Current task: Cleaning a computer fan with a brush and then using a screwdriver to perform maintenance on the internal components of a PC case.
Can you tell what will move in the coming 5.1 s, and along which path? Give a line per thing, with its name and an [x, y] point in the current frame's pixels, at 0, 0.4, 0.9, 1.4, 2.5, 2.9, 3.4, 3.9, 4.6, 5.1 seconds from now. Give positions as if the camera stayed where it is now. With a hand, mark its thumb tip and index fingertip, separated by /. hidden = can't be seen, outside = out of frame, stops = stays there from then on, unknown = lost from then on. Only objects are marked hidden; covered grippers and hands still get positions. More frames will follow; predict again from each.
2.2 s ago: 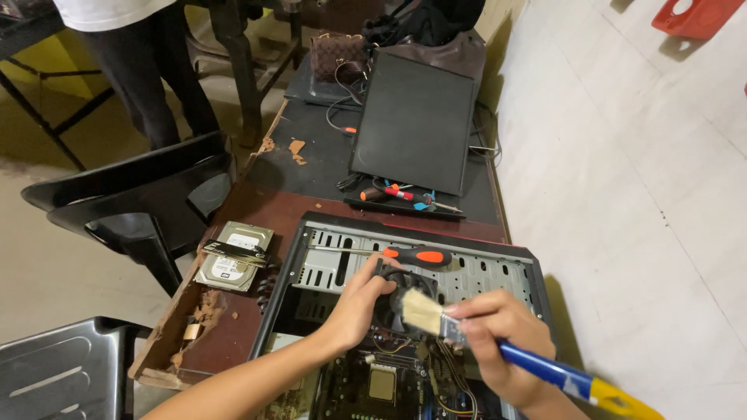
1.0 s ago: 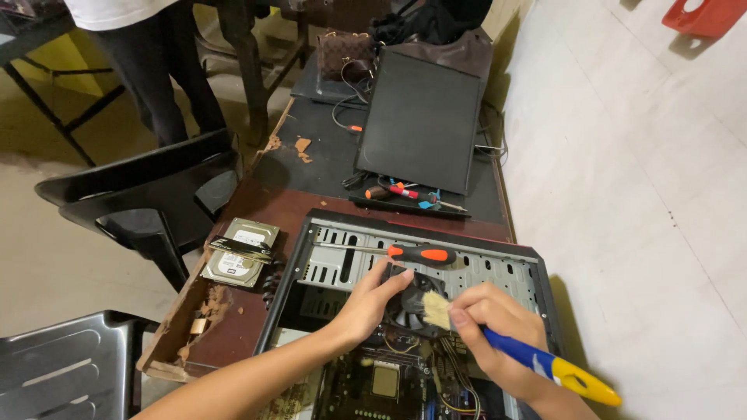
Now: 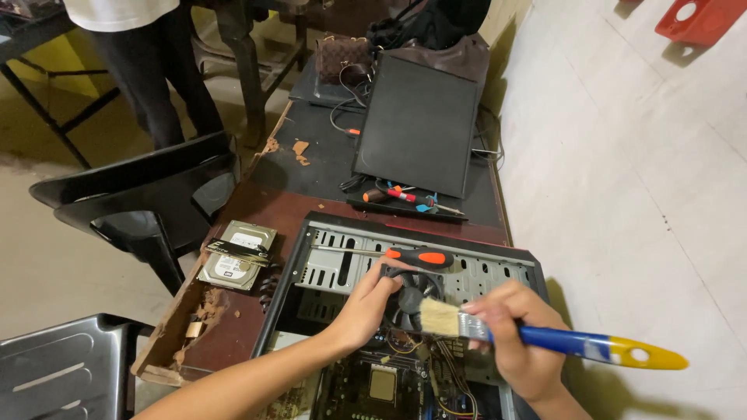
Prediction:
blue and yellow paintbrush: [546, 338] [514, 335] [492, 341] [483, 335] [527, 343] [484, 331] [500, 337] [485, 346] [495, 369] [504, 352]
left hand: [393, 281]/[414, 276] [390, 270]/[405, 271] [391, 277]/[404, 277] [392, 278]/[405, 278] [399, 279]/[406, 279] [391, 276]/[397, 278] [391, 281]/[405, 278] [397, 285]/[409, 281] stops
right hand: [493, 308]/[481, 320] [470, 316]/[458, 316] [446, 322]/[435, 326] [433, 318]/[427, 329] [479, 304]/[471, 312] [435, 319]/[425, 323] [454, 321]/[441, 323] [432, 332]/[425, 341] [444, 350]/[435, 352] [459, 313]/[462, 330]

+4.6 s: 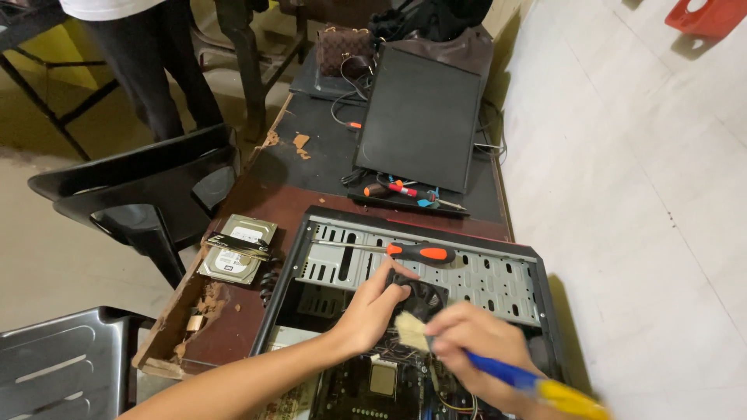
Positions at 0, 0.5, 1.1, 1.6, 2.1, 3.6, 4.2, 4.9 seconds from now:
blue and yellow paintbrush: [496, 369] [505, 352] [519, 347] [508, 348] [520, 349] [498, 389] [500, 374] [493, 363]
left hand: [402, 287]/[414, 284] [398, 284]/[409, 283] [391, 278]/[401, 277] [397, 285]/[409, 284] [396, 294]/[409, 287] [414, 284]/[409, 293] [402, 289]/[415, 288] [395, 287]/[408, 289]
right hand: [444, 350]/[435, 351] [460, 312]/[463, 329] [480, 308]/[473, 308] [464, 304]/[463, 313] [474, 303]/[470, 321] [451, 357]/[441, 363] [459, 352]/[445, 355] [437, 340]/[427, 340]

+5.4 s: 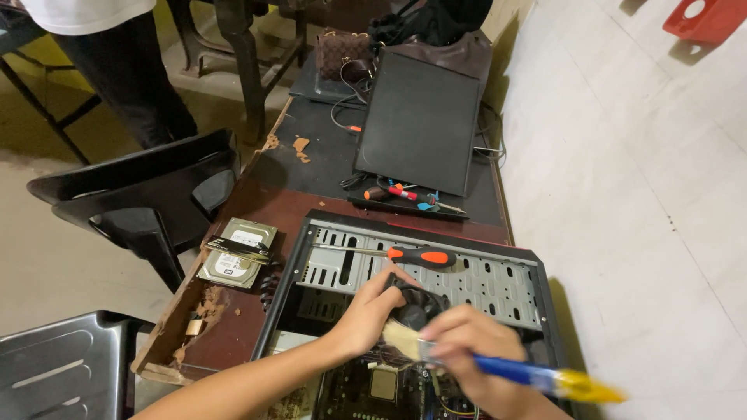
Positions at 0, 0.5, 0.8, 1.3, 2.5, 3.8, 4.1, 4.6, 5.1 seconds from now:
blue and yellow paintbrush: [496, 366] [506, 357] [560, 351] [558, 344] [508, 357] [498, 376] [529, 358] [544, 345] [545, 353]
right hand: [446, 348]/[432, 358] [461, 341]/[442, 347] [513, 320]/[489, 335] [512, 312]/[486, 337] [458, 336]/[446, 347] [449, 361]/[433, 377] [476, 331]/[463, 355] [495, 319]/[473, 348] [502, 323]/[475, 344]

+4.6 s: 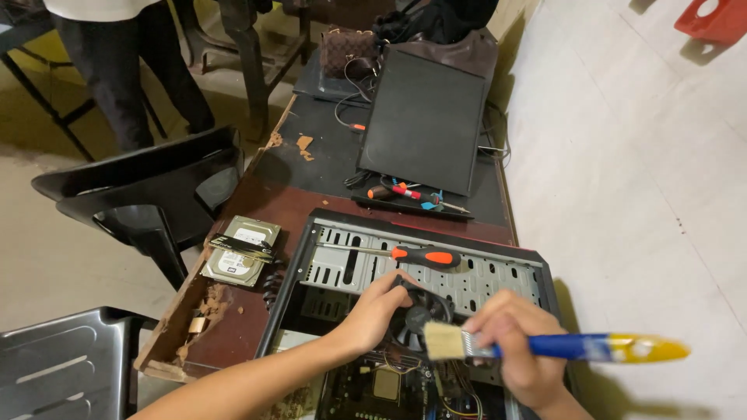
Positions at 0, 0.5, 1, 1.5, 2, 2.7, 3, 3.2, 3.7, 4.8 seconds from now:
blue and yellow paintbrush: [551, 346] [552, 354] [543, 358] [524, 355] [516, 330] [539, 369] [549, 384] [514, 378] [536, 360] [542, 373]
black CPU cooling fan with heatsink: [417, 318] [420, 317] [419, 309] [414, 304] [420, 306] [419, 308] [419, 315] [419, 318] [421, 321] [403, 290]
left hand: [404, 297]/[414, 301] [408, 300]/[421, 298] [402, 291]/[414, 291] [397, 284]/[409, 282] [402, 289]/[409, 283] [402, 294]/[419, 279] [406, 292]/[420, 290] [413, 287]/[423, 287] [410, 278]/[423, 295] [393, 249]/[426, 277]
right hand: [501, 319]/[479, 348] [509, 324]/[480, 345] [496, 333]/[470, 349] [468, 333]/[454, 360] [472, 311]/[457, 347] [487, 349]/[461, 354] [484, 339]/[472, 373] [467, 350]/[451, 349] [485, 311]/[480, 332] [494, 339]/[470, 352]

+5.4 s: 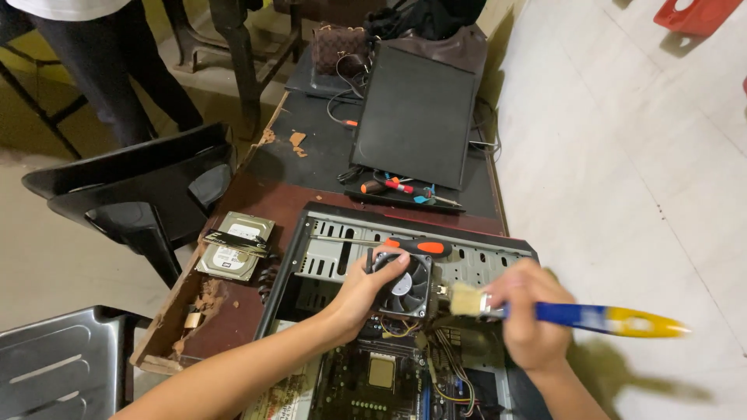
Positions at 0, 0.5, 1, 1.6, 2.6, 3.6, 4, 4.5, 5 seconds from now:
blue and yellow paintbrush: [560, 314] [562, 327] [450, 370] [461, 369] [435, 369] [487, 353] [455, 382] [449, 384] [431, 385]
black CPU cooling fan with heatsink: [402, 283] [396, 271] [401, 268] [397, 264] stops
left hand: [409, 259]/[408, 263] [395, 246]/[399, 254] [391, 244]/[391, 260] [384, 242]/[389, 256] [387, 244]/[388, 258] [381, 242]/[383, 259] [383, 245]/[380, 266] stops
right hand: [515, 276]/[494, 308] [517, 290]/[489, 315] [391, 369]/[409, 336] [408, 357]/[417, 332] [388, 387]/[406, 365] [432, 326]/[444, 304] [406, 338]/[407, 336] [403, 343]/[398, 341] [379, 384]/[386, 354]

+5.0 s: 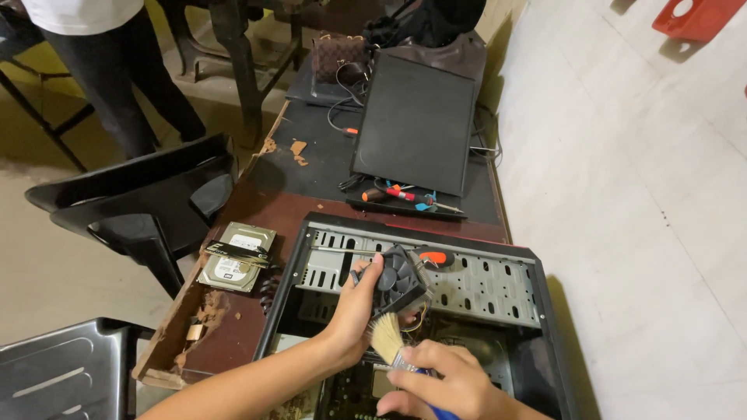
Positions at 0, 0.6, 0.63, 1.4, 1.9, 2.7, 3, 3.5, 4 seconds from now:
blue and yellow paintbrush: [434, 402] [515, 305] [504, 297] [473, 314] [459, 309] [457, 294] stops
black CPU cooling fan with heatsink: [394, 280] [382, 269] [382, 269] [371, 254] [339, 237] [182, 269] [196, 274] [204, 261] [207, 263]
left hand: [382, 256]/[378, 279] [370, 247]/[370, 259] [370, 246]/[372, 258] [356, 227]/[374, 241] [316, 224]/[335, 234] [159, 256]/[165, 254] [177, 261]/[183, 259] [185, 245]/[191, 250] [190, 247]/[198, 249]
right hand: [381, 401]/[388, 370] [481, 282]/[463, 280] [470, 284]/[453, 274] [440, 308]/[430, 324] [431, 298]/[419, 319] [434, 284]/[420, 290] stops

